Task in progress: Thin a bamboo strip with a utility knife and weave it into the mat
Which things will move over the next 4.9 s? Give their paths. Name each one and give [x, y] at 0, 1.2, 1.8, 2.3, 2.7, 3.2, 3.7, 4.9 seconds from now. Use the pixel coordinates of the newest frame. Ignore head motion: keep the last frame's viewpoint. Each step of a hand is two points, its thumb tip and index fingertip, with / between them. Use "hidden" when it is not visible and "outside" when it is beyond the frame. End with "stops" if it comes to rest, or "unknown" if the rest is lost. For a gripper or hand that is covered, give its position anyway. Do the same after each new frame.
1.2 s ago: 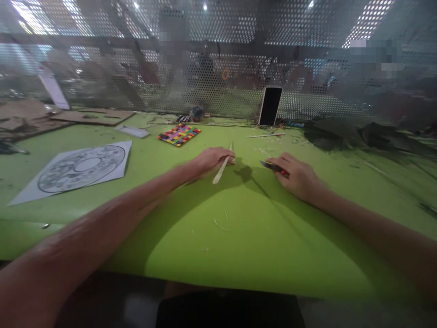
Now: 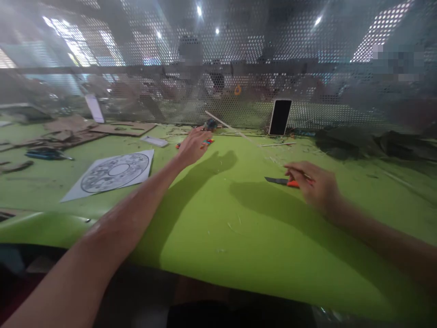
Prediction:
thin bamboo strip: [253, 141] [257, 142] [263, 150] [263, 152] [264, 152] [269, 159] [271, 150] [273, 152]
multicolored woven mat: [195, 141] [193, 135] [201, 138] [203, 139] [203, 137] [214, 144] [210, 140] [210, 139]
left hand: [206, 145]/[211, 137] [195, 134]/[185, 123] [197, 128]/[198, 122] [202, 129]/[202, 122] [199, 128]/[200, 125] [206, 132]/[209, 131] [203, 127]/[207, 128] [208, 133]/[210, 131]
right hand: [290, 171]/[281, 167] [300, 165]/[294, 164] [303, 163]/[300, 165] [301, 164]/[298, 167] [302, 164]/[300, 168] [300, 166]/[299, 169] [307, 158]/[302, 158] [311, 159]/[305, 161]

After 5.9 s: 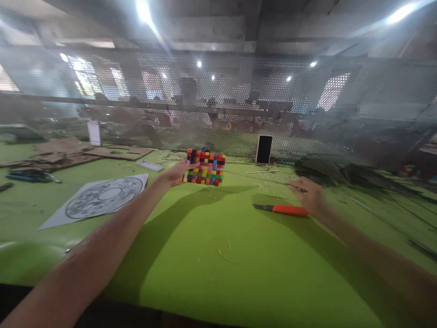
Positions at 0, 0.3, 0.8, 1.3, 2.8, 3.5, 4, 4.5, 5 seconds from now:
thin bamboo strip: [258, 179] [258, 178] [259, 179] [259, 179] hidden [276, 188] [280, 187] [274, 198] [274, 194]
multicolored woven mat: [205, 168] [206, 167] [207, 169] [207, 167] [249, 196] [242, 188] stops
left hand: [203, 163]/[203, 160] [202, 163]/[201, 161] [205, 164]/[204, 161] [210, 170]/[205, 164] [252, 198]/[244, 191] [245, 188]/[236, 182] [244, 186]/[238, 182] [243, 191]/[243, 188] [243, 189]/[241, 185]
right hand: [290, 185]/[285, 185] [290, 185]/[285, 184] [290, 185]/[286, 185] [290, 185]/[286, 187] [264, 197]/[270, 195] [282, 186]/[286, 193] [287, 186]/[291, 194] [284, 196]/[290, 205] [284, 193]/[287, 204]

